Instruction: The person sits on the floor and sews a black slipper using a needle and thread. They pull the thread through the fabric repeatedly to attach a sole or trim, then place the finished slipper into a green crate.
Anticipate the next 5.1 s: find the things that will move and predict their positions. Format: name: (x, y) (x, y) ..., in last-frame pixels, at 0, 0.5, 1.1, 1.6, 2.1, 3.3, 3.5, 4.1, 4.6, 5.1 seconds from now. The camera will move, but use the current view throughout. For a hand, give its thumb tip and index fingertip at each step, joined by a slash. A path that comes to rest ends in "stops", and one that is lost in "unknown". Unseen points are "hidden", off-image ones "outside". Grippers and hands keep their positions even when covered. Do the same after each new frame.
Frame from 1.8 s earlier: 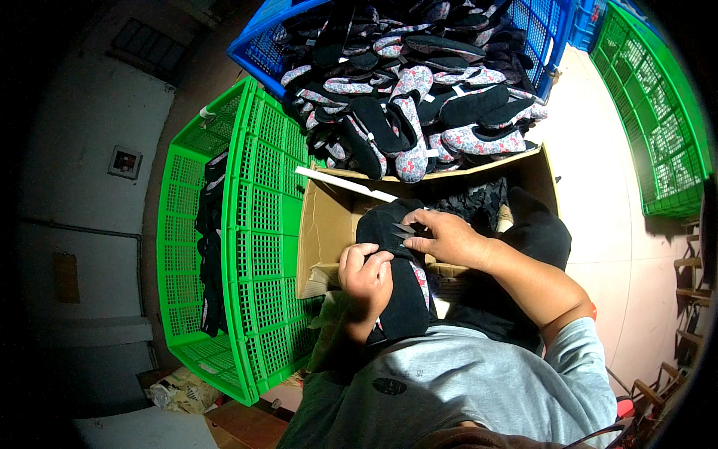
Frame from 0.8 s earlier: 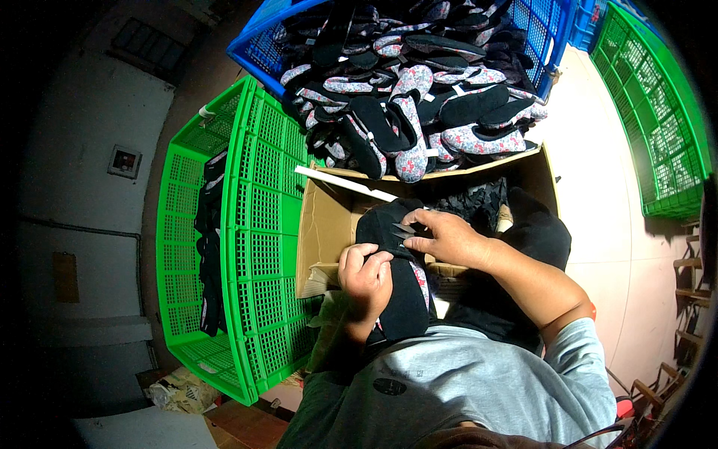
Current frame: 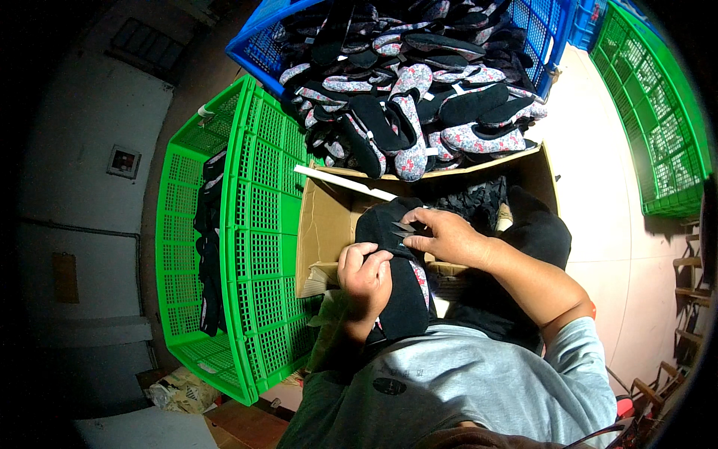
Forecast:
left hand: (384, 259)/(387, 257) (384, 258)/(387, 256) (384, 258)/(388, 256) (384, 259)/(387, 257) (384, 259)/(388, 257) (379, 260)/(382, 258) (378, 258)/(381, 258) (374, 252)/(369, 243) (377, 251)/(367, 240) (371, 253)/(363, 247)
right hand: (407, 243)/(407, 225) (408, 242)/(408, 224) (408, 243)/(408, 223) (407, 243)/(408, 224) (408, 243)/(408, 224) (408, 244)/(408, 225) (408, 245)/(408, 226) (410, 244)/(409, 225) (401, 262)/(399, 226) (408, 255)/(408, 233)

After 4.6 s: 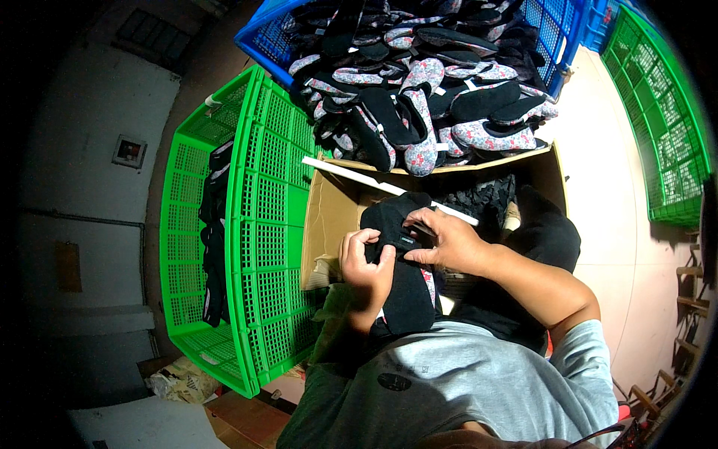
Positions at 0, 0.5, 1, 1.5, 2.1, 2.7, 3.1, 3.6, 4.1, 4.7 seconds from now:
left hand: (385, 247)/(375, 235) (379, 249)/(371, 242) (379, 249)/(373, 245) stops
right hand: (409, 258)/(409, 222) (416, 251)/(417, 229) stops

